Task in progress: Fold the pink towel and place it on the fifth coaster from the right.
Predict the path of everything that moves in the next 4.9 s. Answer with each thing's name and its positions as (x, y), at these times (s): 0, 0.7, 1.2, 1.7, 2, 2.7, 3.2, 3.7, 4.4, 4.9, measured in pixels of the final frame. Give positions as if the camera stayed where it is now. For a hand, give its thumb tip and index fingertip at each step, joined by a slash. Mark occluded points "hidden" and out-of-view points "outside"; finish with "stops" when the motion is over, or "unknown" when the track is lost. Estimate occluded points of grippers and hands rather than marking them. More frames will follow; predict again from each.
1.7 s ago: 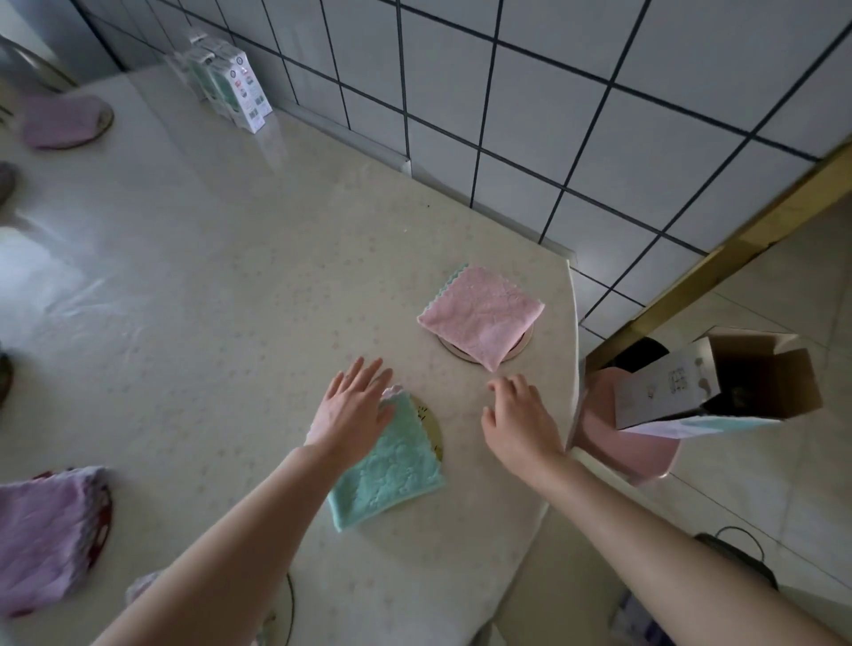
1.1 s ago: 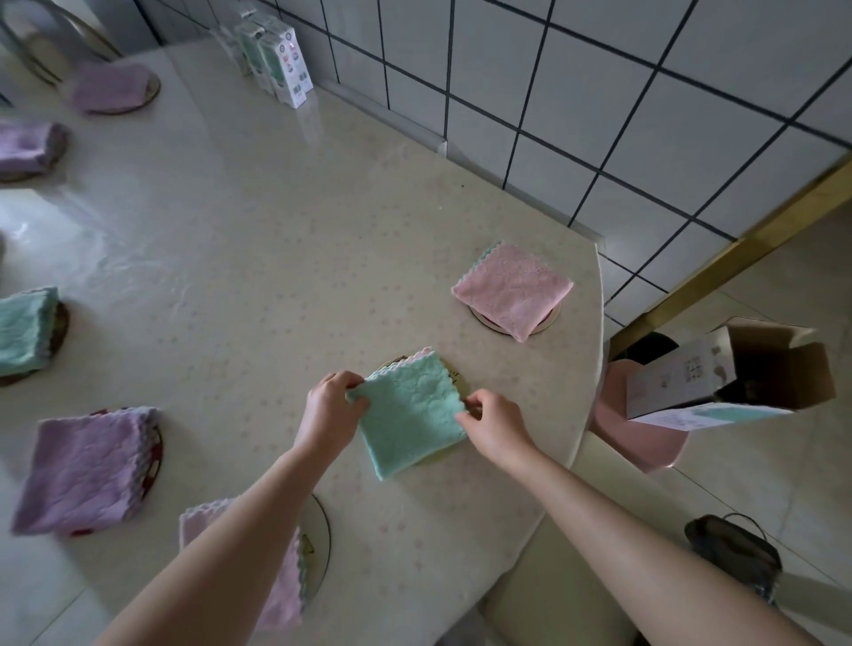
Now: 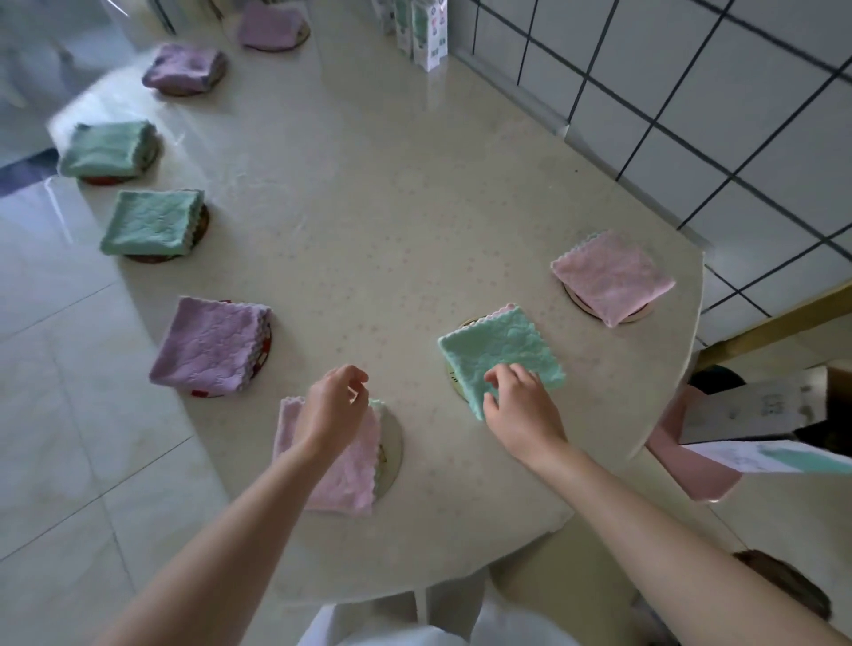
folded pink towel: (330, 464) (302, 460) (313, 458) (338, 451) (331, 451) (334, 450) (347, 457) stops
left hand: (360, 389)/(366, 380) (275, 481)/(272, 466) (287, 476)/(289, 468) (293, 435)/(304, 428) (289, 428)/(298, 422) (267, 418)/(279, 414) (165, 356)/(178, 345) (164, 351)/(175, 352) (167, 323)/(182, 326) (184, 323)/(195, 316)
right hand: (491, 390)/(489, 375) (360, 459)/(368, 468) (367, 455)/(374, 462) (362, 481)/(366, 476) (349, 480)/(356, 484) (361, 497)/(375, 496) (278, 401)/(283, 394) (232, 352)/(252, 351) (221, 358)/(226, 357) (210, 386)/(215, 394)

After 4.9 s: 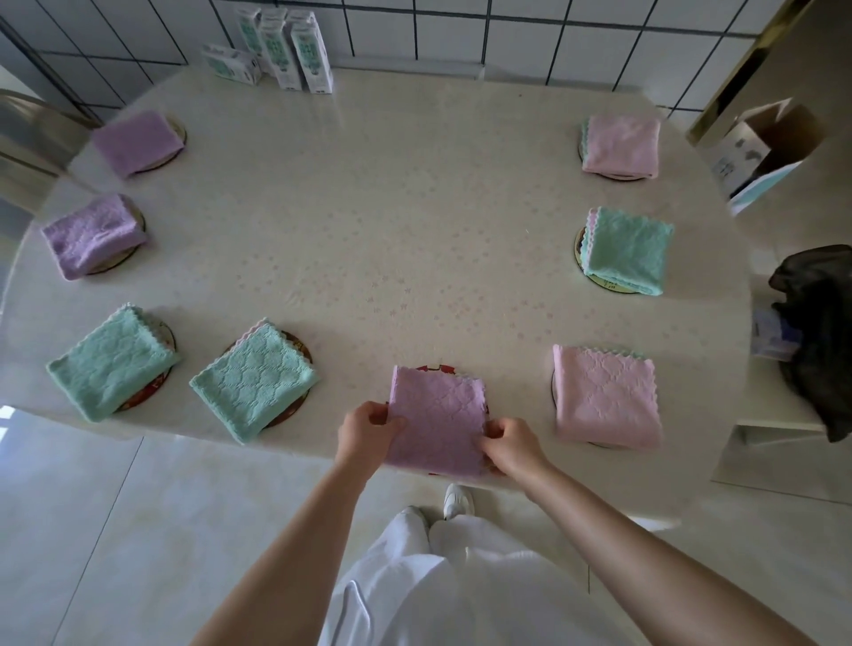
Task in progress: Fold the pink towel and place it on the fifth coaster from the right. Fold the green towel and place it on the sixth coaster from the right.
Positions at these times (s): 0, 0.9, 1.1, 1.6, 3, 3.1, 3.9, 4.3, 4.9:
folded green towel: (253, 380) (271, 380) (265, 381) stops
left hand: (400, 420)/(394, 411) (223, 380)/(228, 360) (216, 390)/(217, 367) (224, 398)/(217, 411) (198, 373)/(198, 368) (182, 367)/(182, 361) (66, 390)/(66, 392) (68, 390)/(50, 392) (67, 365)/(67, 356)
right hand: (476, 442)/(480, 446) (326, 378)/(329, 369) (300, 358)/(308, 353) (286, 354)/(306, 351) (300, 385)/(309, 379) (289, 370)/(303, 359) (145, 340)/(167, 330) (125, 336)/(130, 343) (131, 353)/(145, 353)

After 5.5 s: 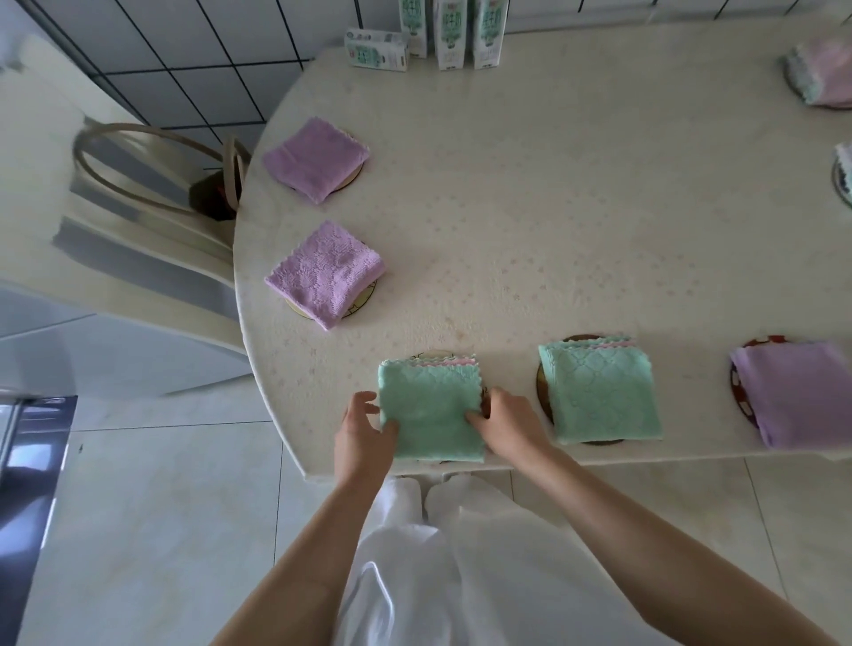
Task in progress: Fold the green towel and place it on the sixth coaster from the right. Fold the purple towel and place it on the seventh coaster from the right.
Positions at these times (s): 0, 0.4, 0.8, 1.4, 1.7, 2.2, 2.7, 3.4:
left hand: (392, 421)/(376, 396) (325, 361)/(321, 349) (303, 311)/(297, 309) (296, 278)/(296, 283) (293, 274)/(292, 271) (272, 232)/(271, 220) (294, 184)/(293, 183) (289, 144)/(288, 142)
right hand: (470, 411)/(486, 409) (434, 328)/(437, 317) (375, 258)/(379, 260) (354, 258)/(365, 260) (358, 284)/(363, 286) (389, 244)/(385, 244) (354, 139)/(359, 138) (347, 143)/(352, 143)

